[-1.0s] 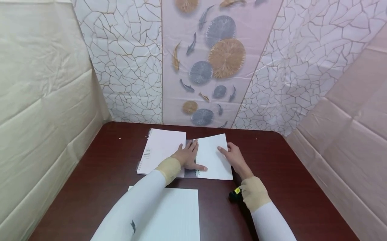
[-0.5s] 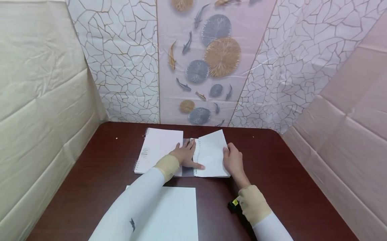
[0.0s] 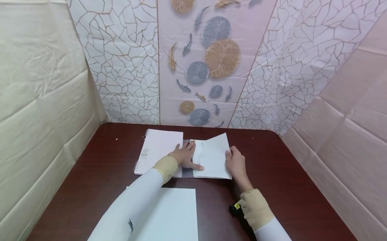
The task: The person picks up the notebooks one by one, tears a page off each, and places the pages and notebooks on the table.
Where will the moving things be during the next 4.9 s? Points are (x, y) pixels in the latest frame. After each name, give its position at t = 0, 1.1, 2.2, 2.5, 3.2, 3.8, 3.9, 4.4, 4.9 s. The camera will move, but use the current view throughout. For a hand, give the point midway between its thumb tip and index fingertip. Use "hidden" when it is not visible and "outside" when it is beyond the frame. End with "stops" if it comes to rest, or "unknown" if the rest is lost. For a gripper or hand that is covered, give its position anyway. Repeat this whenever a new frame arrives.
white notebook page with perforated edge: (215, 158) (252, 157) (252, 160) stops
right hand: (231, 152) (263, 152) (215, 163) stops

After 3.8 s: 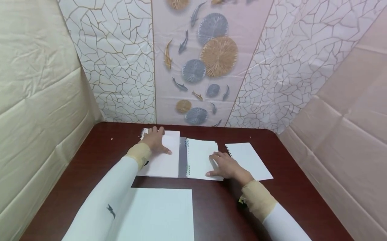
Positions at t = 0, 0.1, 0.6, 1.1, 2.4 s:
left hand: (172, 142) (171, 140) (161, 151) (169, 143) (214, 155)

